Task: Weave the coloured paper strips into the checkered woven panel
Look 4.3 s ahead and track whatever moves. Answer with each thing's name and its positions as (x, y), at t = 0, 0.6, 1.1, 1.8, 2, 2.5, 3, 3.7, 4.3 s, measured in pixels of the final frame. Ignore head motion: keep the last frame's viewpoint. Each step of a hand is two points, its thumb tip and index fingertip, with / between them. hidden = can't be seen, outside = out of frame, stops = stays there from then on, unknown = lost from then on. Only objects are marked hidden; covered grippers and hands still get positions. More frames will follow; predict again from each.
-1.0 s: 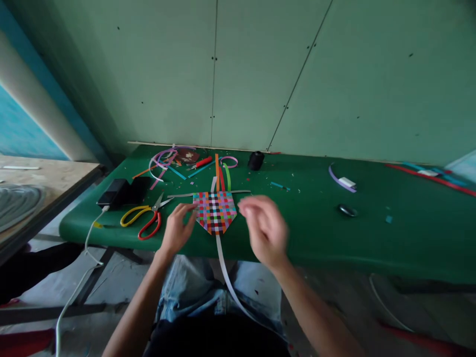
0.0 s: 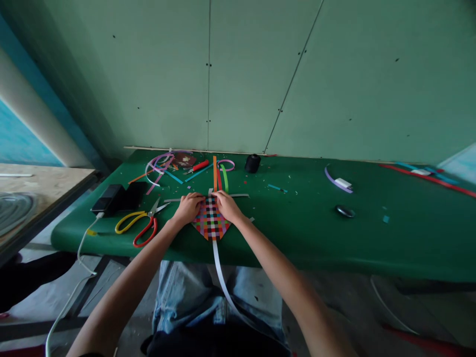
right hand: (218, 198)/(209, 194) (211, 206)/(201, 205) (212, 207)/(202, 208) (204, 211)/(204, 210) (203, 212)/(205, 210) (203, 216)/(204, 210) (203, 220)/(204, 211) (211, 210)/(207, 204) (218, 204)/(211, 200)

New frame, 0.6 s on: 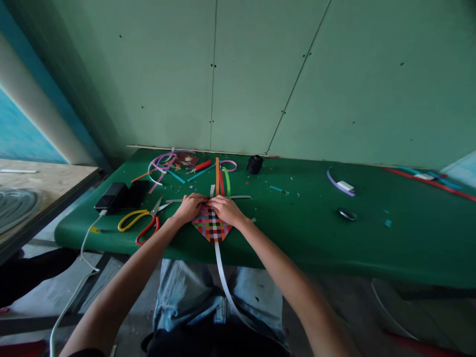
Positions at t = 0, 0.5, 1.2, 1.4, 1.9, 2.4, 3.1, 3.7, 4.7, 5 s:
right hand: (213, 206)/(204, 205) (214, 208)/(204, 208) (206, 211)/(206, 210) (205, 212)/(207, 210) (205, 216)/(206, 210) (205, 220)/(207, 211) (213, 210)/(209, 204) (221, 204)/(214, 201) (211, 207)/(208, 203) (211, 206)/(208, 202)

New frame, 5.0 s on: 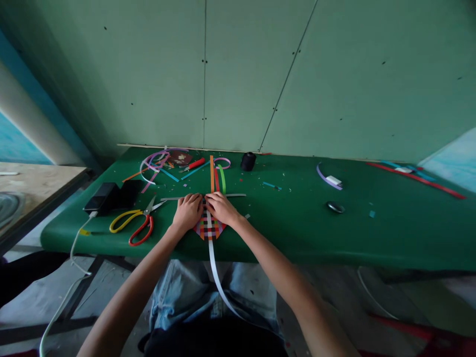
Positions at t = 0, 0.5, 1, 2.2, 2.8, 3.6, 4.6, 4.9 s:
left hand: (202, 203)/(204, 196) (202, 203)/(205, 196) (205, 227)/(212, 226) (212, 226)/(211, 226) (210, 221)/(211, 227) (208, 221)/(204, 214) (211, 227)/(203, 210) (210, 225)/(206, 204)

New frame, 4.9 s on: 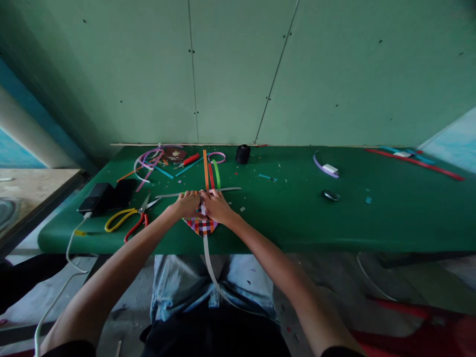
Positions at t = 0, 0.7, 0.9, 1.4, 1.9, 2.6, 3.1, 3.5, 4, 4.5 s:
scissors with red and yellow handles: (132, 216) (132, 216) (132, 216) (132, 216) (137, 215) (143, 211) (182, 219) (192, 212) stops
left hand: (206, 220)/(202, 199) (203, 217)/(205, 220) (202, 205)/(202, 207) (159, 205)/(158, 203) (140, 222)/(132, 213) (158, 213)/(152, 214) (187, 215)/(179, 226) (195, 212)/(188, 218) (196, 211)/(190, 217) (192, 214)/(187, 218)
right hand: (203, 205)/(199, 192) (204, 201)/(200, 192) (207, 198)/(198, 193) (200, 192)/(199, 195) (199, 196)/(199, 201) (201, 195)/(200, 198) (205, 194)/(203, 197) (206, 196)/(204, 200) stops

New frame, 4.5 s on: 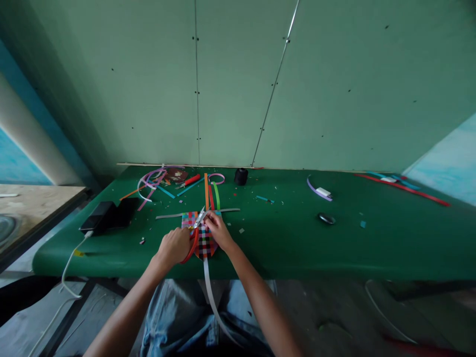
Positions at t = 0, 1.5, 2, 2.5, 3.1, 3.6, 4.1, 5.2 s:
scissors with red and yellow handles: (193, 232) (165, 226) (196, 227) (202, 226) (201, 226) (202, 226) (186, 213) (186, 229)
left hand: (191, 235)/(186, 239) (170, 228)/(168, 237) (198, 231)/(190, 228) (200, 227)/(195, 228) (196, 228)/(196, 230) (197, 228)/(197, 234) (202, 217)/(196, 221) (190, 231)/(184, 233)
right hand: (204, 219)/(203, 221) (202, 216)/(201, 222) (210, 212)/(210, 215) (208, 213)/(206, 214) (208, 214)/(207, 214) (208, 212)/(206, 214) (201, 218)/(200, 220) (202, 219)/(203, 222)

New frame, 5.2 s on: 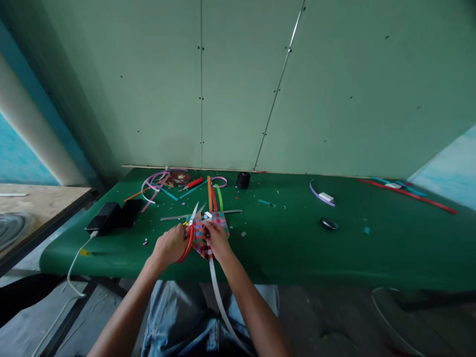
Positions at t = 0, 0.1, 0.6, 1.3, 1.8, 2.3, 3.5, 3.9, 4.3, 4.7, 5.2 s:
checkered woven panel with loose strip ends: (207, 234) (208, 233) (207, 234) (207, 235) (207, 235) (207, 235) (207, 235) (207, 235) (207, 237) (205, 252) (206, 252)
scissors with red and yellow handles: (189, 231) (191, 233) (199, 236) (200, 236) (199, 238) (199, 238) (145, 227) (137, 230) stops
left hand: (193, 233)/(187, 235) (191, 238)/(185, 239) (198, 241)/(193, 242) (198, 240)/(193, 242) (197, 241)/(191, 246) (194, 243)/(191, 247) (151, 229)/(138, 235) (179, 226)/(177, 221) (208, 245)/(210, 230) (203, 261)/(207, 245) (204, 261)/(206, 246)
right hand: (204, 221)/(205, 225) (206, 222)/(207, 226) (207, 223)/(208, 226) (207, 223)/(207, 226) (207, 223)/(207, 226) (207, 222)/(208, 227) (210, 223)/(211, 226) (214, 217)/(211, 222) (206, 216)/(208, 221) (204, 225)/(205, 224) (205, 223)/(204, 222)

